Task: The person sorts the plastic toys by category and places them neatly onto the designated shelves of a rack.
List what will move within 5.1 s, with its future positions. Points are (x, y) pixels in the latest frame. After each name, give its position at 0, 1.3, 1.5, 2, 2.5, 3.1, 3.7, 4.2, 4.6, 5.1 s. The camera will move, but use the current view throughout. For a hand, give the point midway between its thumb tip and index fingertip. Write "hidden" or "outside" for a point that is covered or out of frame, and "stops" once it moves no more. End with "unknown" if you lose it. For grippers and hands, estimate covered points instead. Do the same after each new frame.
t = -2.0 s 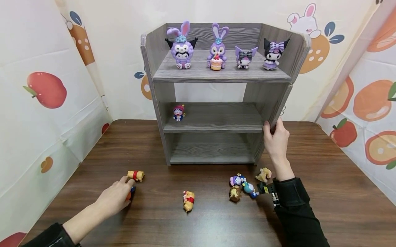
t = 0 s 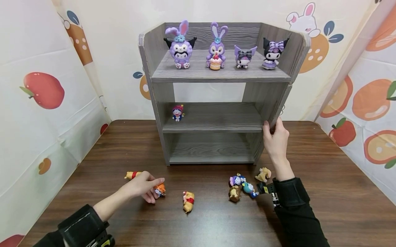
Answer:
Doraemon figure with orange hat: (159, 190) (160, 190) (161, 190) (174, 180) (193, 164) (207, 133) (208, 115) stops
left hand: (162, 186) (160, 192) (161, 192) (176, 180) (196, 164) (209, 132) (211, 113) (212, 110) stops

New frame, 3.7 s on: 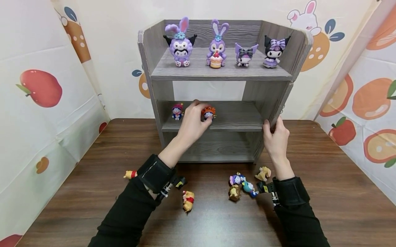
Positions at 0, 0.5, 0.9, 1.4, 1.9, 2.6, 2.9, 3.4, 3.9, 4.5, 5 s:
left hand: (212, 112) (212, 109) (211, 108) (211, 108) (206, 106) (158, 108) (154, 112) (162, 115) stops
right hand: (270, 119) (270, 119) (270, 119) (270, 119) (270, 119) (270, 119) (270, 119) (270, 119) (270, 118) (291, 106) (270, 121)

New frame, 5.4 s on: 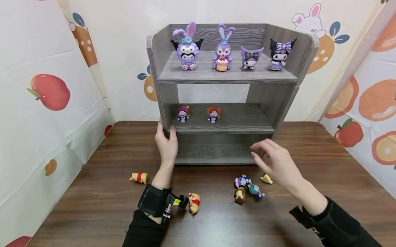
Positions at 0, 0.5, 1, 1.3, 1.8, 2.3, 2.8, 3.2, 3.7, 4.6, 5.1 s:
Doraemon figure with teal hat: (256, 191) (256, 191) (255, 190) (254, 192) (254, 189) (254, 190) (255, 191) (255, 190) (255, 186) (250, 144) (245, 122)
right hand: (254, 153) (249, 181) (250, 191) (251, 192) (251, 189) (255, 191) (254, 195) (253, 194) (254, 187) (251, 144) (246, 120)

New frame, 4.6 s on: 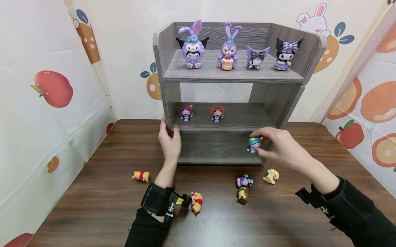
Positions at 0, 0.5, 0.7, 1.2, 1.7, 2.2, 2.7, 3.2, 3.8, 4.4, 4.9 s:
Doraemon figure with teal hat: (254, 144) (250, 122) (248, 117) (244, 113) stops
right hand: (255, 144) (250, 120) (248, 114) (244, 111) (243, 111) (247, 108) (256, 116) (246, 162) (241, 183) (240, 187) (241, 186)

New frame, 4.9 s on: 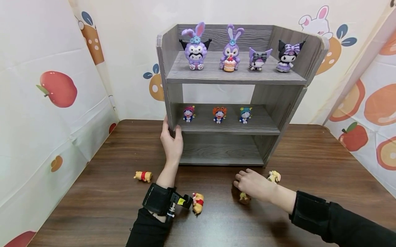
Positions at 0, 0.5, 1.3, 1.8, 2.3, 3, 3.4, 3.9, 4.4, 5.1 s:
Doraemon figure with purple hat: hidden (248, 179) (255, 178) (254, 180) (254, 179) (256, 176) (261, 165) (267, 141) (267, 122) (266, 116)
right hand: (242, 188) (250, 181) (254, 180) (252, 183) (252, 181) (255, 177) (260, 168) (265, 143) (266, 122) (267, 114)

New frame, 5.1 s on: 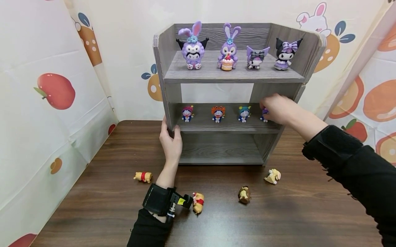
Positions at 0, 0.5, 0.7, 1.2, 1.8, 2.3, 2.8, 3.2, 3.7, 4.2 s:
right hand: (265, 113) (265, 112) (265, 113) (265, 109) (276, 131) (279, 160) (280, 173) (276, 174) (273, 173) (275, 170)

